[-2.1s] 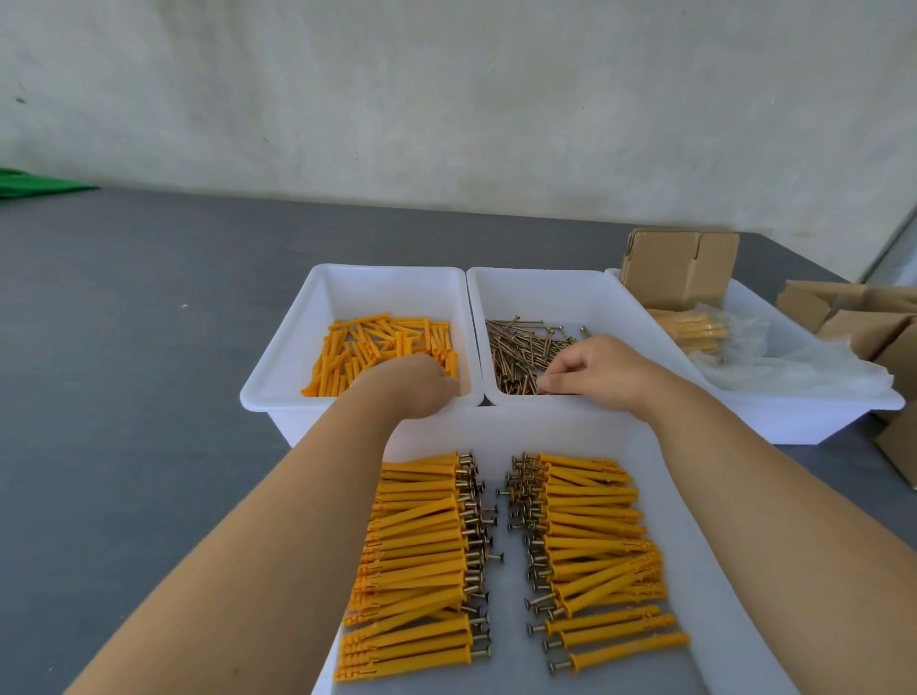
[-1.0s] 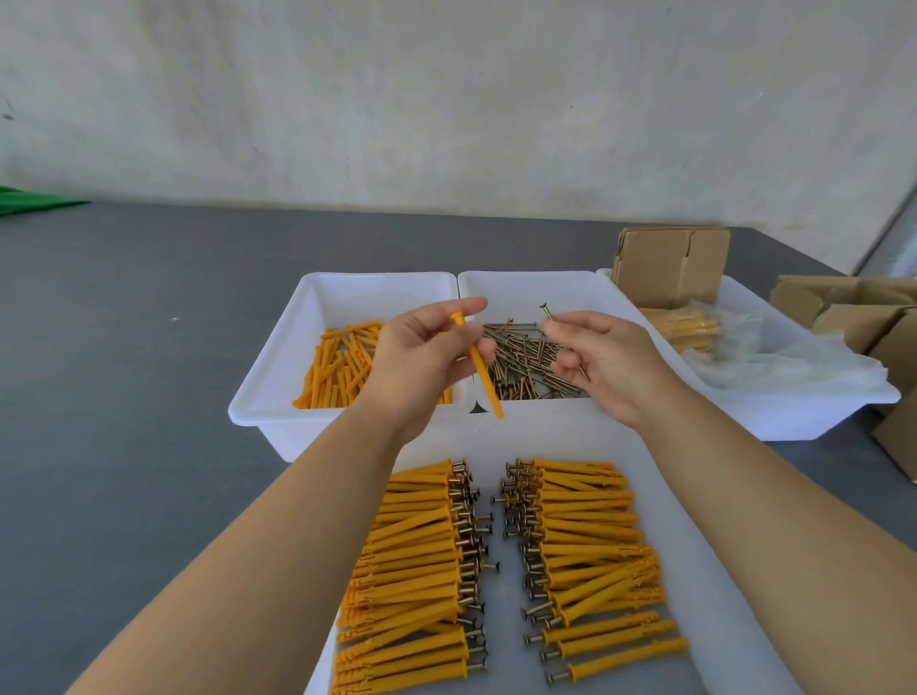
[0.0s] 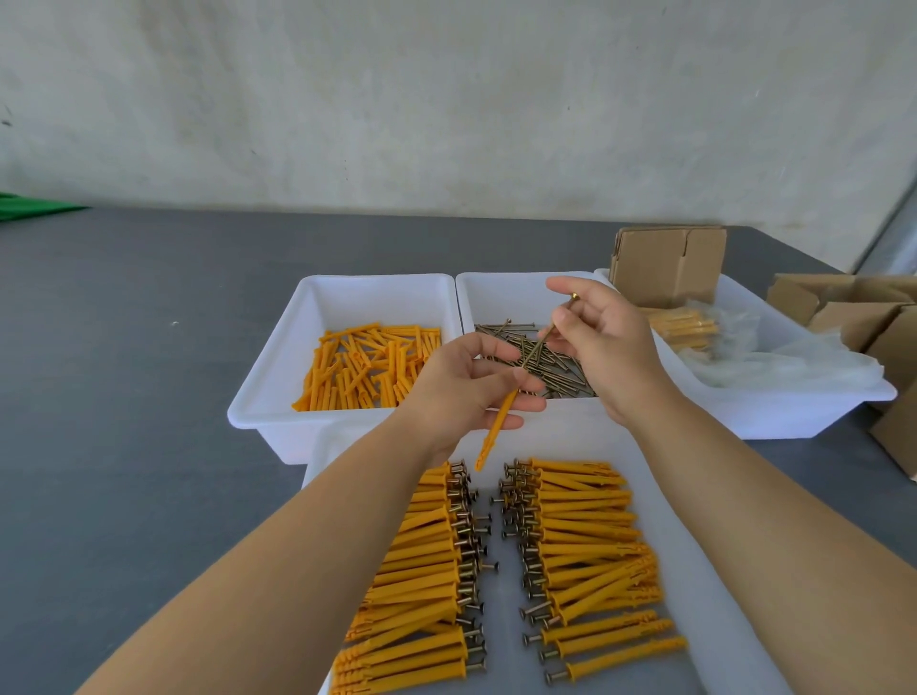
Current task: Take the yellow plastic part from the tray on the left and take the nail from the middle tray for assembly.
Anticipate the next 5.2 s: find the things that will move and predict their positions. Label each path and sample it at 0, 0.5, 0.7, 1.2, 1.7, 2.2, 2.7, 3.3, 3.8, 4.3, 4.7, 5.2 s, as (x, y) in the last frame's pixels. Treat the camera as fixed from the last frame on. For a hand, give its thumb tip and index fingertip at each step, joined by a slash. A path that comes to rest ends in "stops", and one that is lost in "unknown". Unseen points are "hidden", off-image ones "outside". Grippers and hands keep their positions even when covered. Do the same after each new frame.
yellow plastic wall plug: (497, 423) (497, 417) (497, 415) (527, 451) (559, 488) (590, 525) (590, 525) (590, 525) (590, 525) (590, 525) (590, 525) hidden
metal nail: (549, 331) (526, 348) (535, 368) (540, 430) (546, 493) (551, 555) (551, 555) (551, 555) (551, 555) (551, 555) (551, 555) hidden
yellow plastic wall plug: hidden hidden hidden hidden hidden hidden hidden (420, 345) (441, 418) (487, 407) (630, 478) hidden
metal nail: hidden hidden hidden hidden hidden hidden hidden (545, 361) (564, 326) (524, 344) (567, 443) hidden
left hand: (520, 374)/(518, 360) (516, 367)/(519, 349) (534, 371)/(544, 338) (577, 476)/(582, 467) (561, 499)/(555, 484) (557, 429)/(550, 418) (417, 385)/(398, 396) (430, 349)/(438, 344) (465, 317)/(495, 333) (512, 361)/(523, 341) (582, 457)/(589, 449) (577, 519)/(574, 526)
right hand: (558, 310)/(546, 280) (535, 313)/(513, 302) (577, 283)/(544, 282) (596, 301)/(579, 304) (566, 340)/(555, 347) (544, 382)/(552, 399) (550, 393)/(570, 412) (562, 343)/(554, 338) (582, 299)/(578, 271) (539, 301)/(530, 310) (606, 295)/(587, 301) (600, 307)/(582, 307)

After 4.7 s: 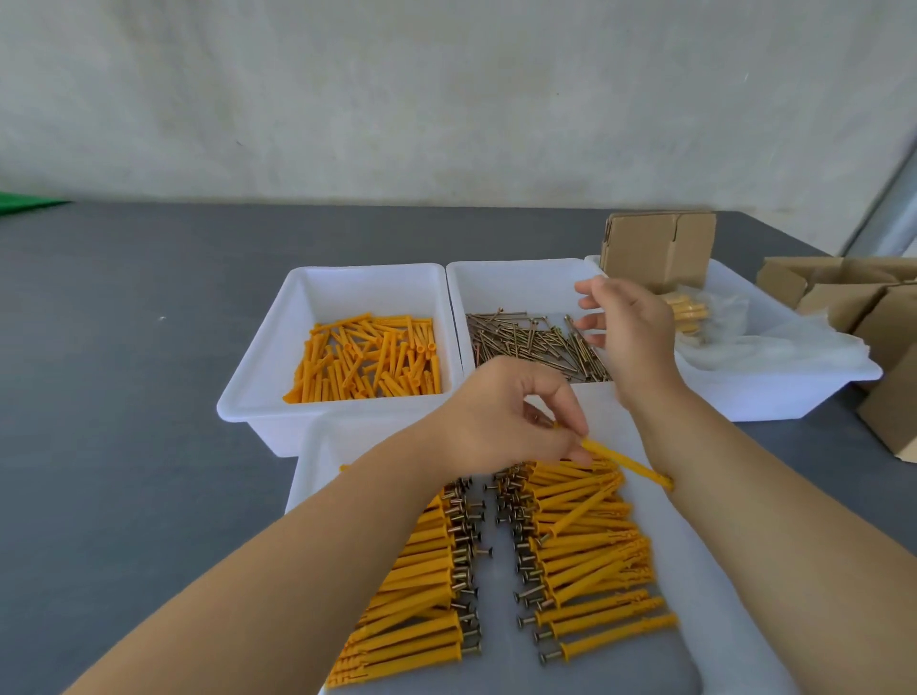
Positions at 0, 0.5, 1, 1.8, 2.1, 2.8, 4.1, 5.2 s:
yellow plastic wall plug: hidden hidden hidden hidden (439, 359) (489, 404) (491, 412) hidden
metal nail: hidden hidden hidden hidden (527, 361) (553, 322) (521, 325) hidden
left hand: (573, 441)/(579, 432) (569, 503)/(566, 509) (597, 483)/(588, 479) (442, 365)/(415, 387) (435, 362)/(431, 369) (503, 355)/(512, 346) (514, 365)/(511, 327) (602, 536)/(574, 510)
right hand: (595, 280)/(576, 286) (589, 292)/(572, 293) (567, 335)/(564, 352) (537, 376)/(533, 379) (536, 348)/(526, 346) (543, 318)/(554, 314) (527, 304)/(516, 291) (553, 325)/(549, 327)

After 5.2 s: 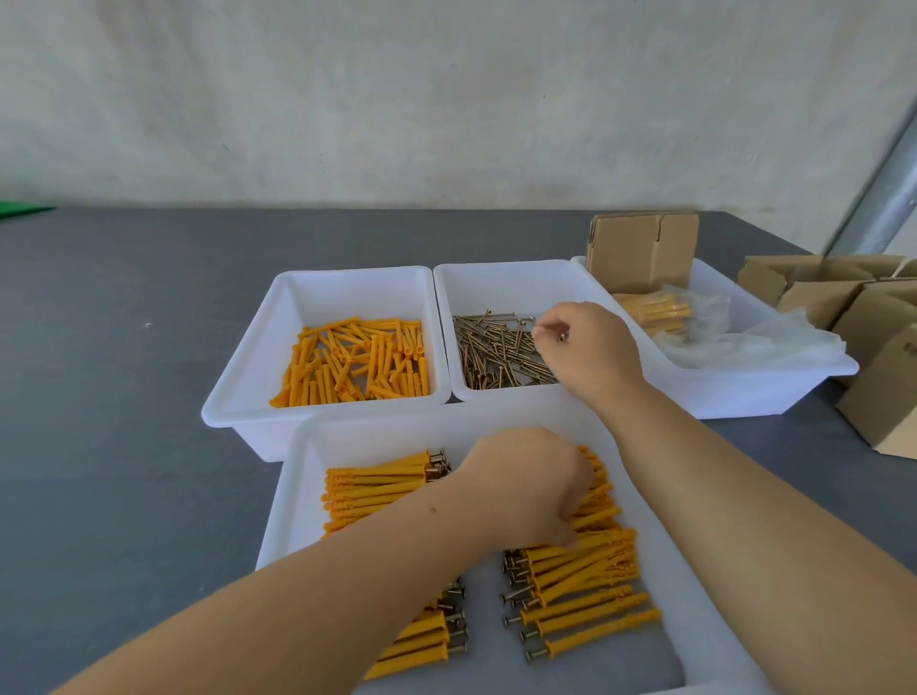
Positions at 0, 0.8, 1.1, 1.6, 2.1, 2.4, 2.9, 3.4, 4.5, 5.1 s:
yellow plastic wall plug: hidden hidden hidden (414, 356) (419, 281) (510, 368) (530, 382) (510, 430) (544, 432) hidden
metal nail: hidden hidden hidden (537, 333) (548, 295) (538, 328) (535, 301) (550, 328) (531, 360) hidden
left hand: (586, 534)/(559, 508) (421, 375)/(395, 390) (428, 354)/(399, 389) (439, 357)/(425, 368) (416, 278)/(443, 295) (492, 338)/(511, 357) (514, 385)/(520, 355) (529, 420)/(556, 388) (538, 373)/(545, 345) (535, 457)/(533, 460)
right hand: (538, 326)/(534, 328) (515, 379)/(532, 400) (513, 372)/(517, 381) (540, 309)/(532, 324) (541, 299)/(540, 274) (552, 288)/(549, 276) (538, 294)/(526, 281) (554, 283)/(545, 273) (568, 262)/(539, 273) (563, 292)/(548, 295)

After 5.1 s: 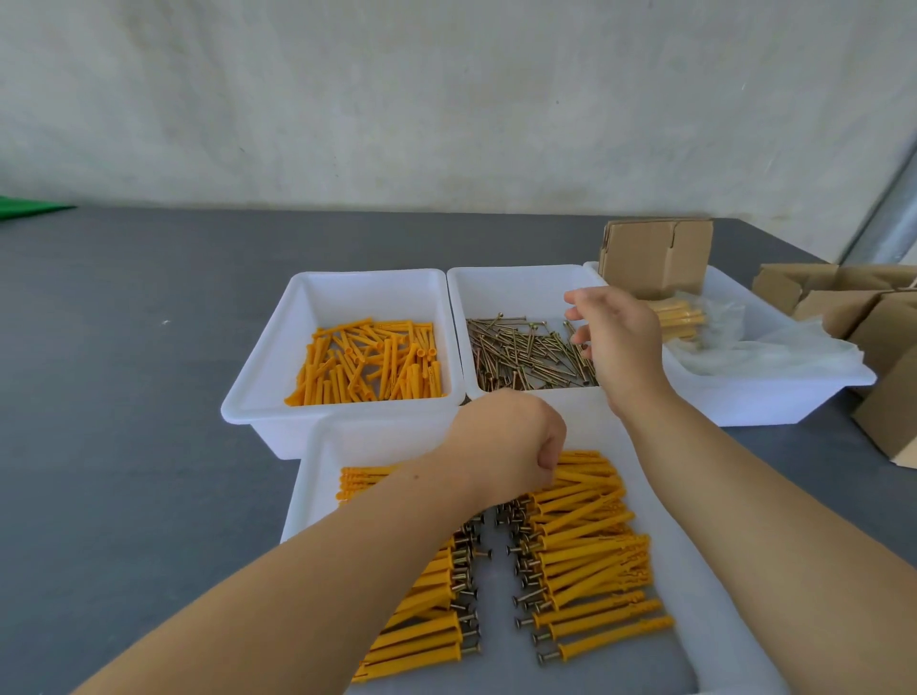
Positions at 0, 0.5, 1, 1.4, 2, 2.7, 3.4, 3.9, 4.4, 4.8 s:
yellow plastic wall plug: hidden hidden hidden (425, 376) (410, 337) (468, 405) (490, 413) hidden hidden hidden
metal nail: hidden hidden hidden hidden hidden (538, 328) (516, 350) hidden hidden hidden
left hand: (549, 461)/(547, 464) (493, 350)/(491, 354) (424, 379)/(401, 385) (408, 374)/(410, 368) (404, 336)/(419, 314) (506, 355)/(508, 351) (519, 351)/(521, 337) (552, 445)/(557, 445) (444, 337)/(447, 337) (433, 380)/(434, 399)
right hand: (578, 297)/(563, 300) (543, 374)/(549, 384) (527, 379)/(533, 387) (520, 379)/(528, 400) (492, 395)/(477, 388) (567, 292)/(568, 292) (538, 283)/(517, 317) (591, 289)/(570, 312) (523, 362)/(527, 373) (519, 382)/(518, 405)

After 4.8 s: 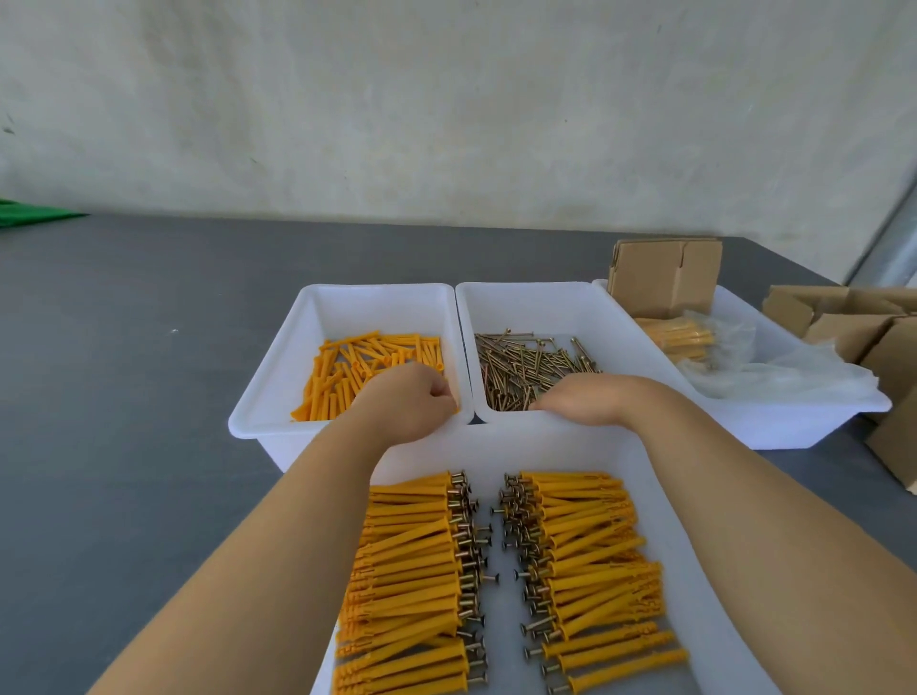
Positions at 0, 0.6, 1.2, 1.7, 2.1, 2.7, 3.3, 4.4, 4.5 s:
yellow plastic wall plug: hidden (430, 362) (505, 378) (481, 427) (598, 434) hidden hidden hidden hidden
metal nail: hidden (499, 397) (537, 338) (512, 353) (535, 407) hidden hidden hidden hidden
left hand: (441, 397)/(442, 416) (463, 345)/(463, 360) (496, 380)/(515, 370) (503, 373)/(506, 358) (543, 416)/(547, 413) (539, 456)/(549, 466) (436, 382)/(412, 398) (443, 392)/(434, 385) (432, 376)/(430, 373)
right hand: (528, 400)/(526, 424) (516, 410)/(523, 405) (531, 348)/(537, 292) (515, 341)/(508, 314) (607, 306)/(582, 311) (599, 316)/(581, 316) (519, 394)/(535, 394) (517, 408)/(513, 405) (520, 392)/(518, 389)

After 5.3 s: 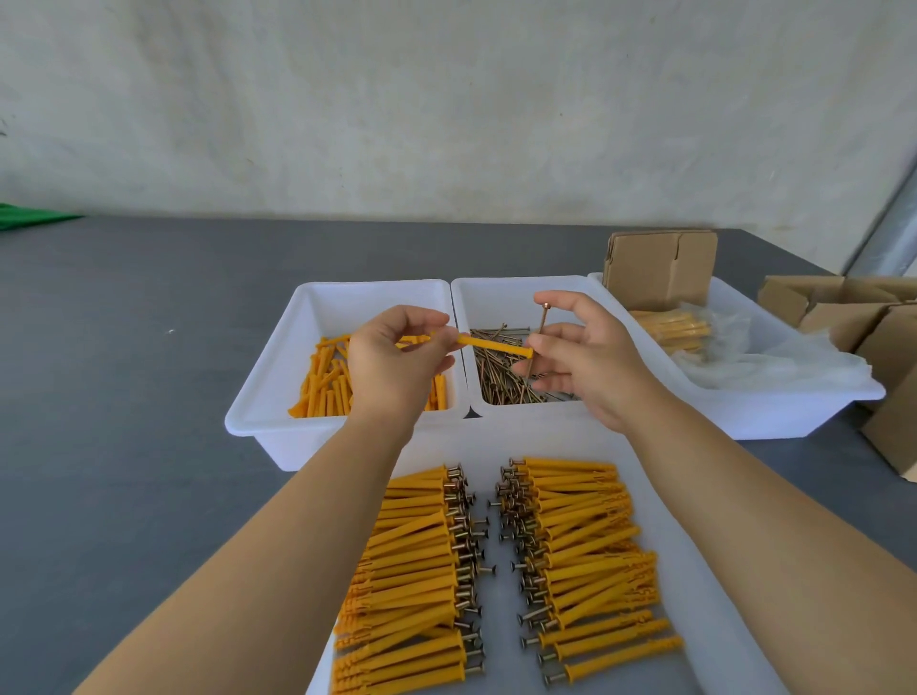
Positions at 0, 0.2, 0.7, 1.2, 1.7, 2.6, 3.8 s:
yellow plastic wall plug: (484, 344) (509, 356) (512, 354) (493, 417) (564, 446) hidden hidden
metal nail: (536, 344) (551, 336) (556, 328) (547, 327) (555, 387) hidden hidden
left hand: (451, 331)/(446, 324) (492, 365)/(474, 357) (494, 350)/(523, 351) (512, 374)/(524, 362) (549, 405)/(562, 379) (553, 461)/(558, 452) (429, 392)/(410, 391)
right hand: (531, 338)/(534, 298) (538, 328)/(542, 292) (553, 311)/(559, 285) (553, 307)/(558, 285) (619, 287)/(590, 301) (589, 312)/(571, 326) (526, 389)/(546, 409)

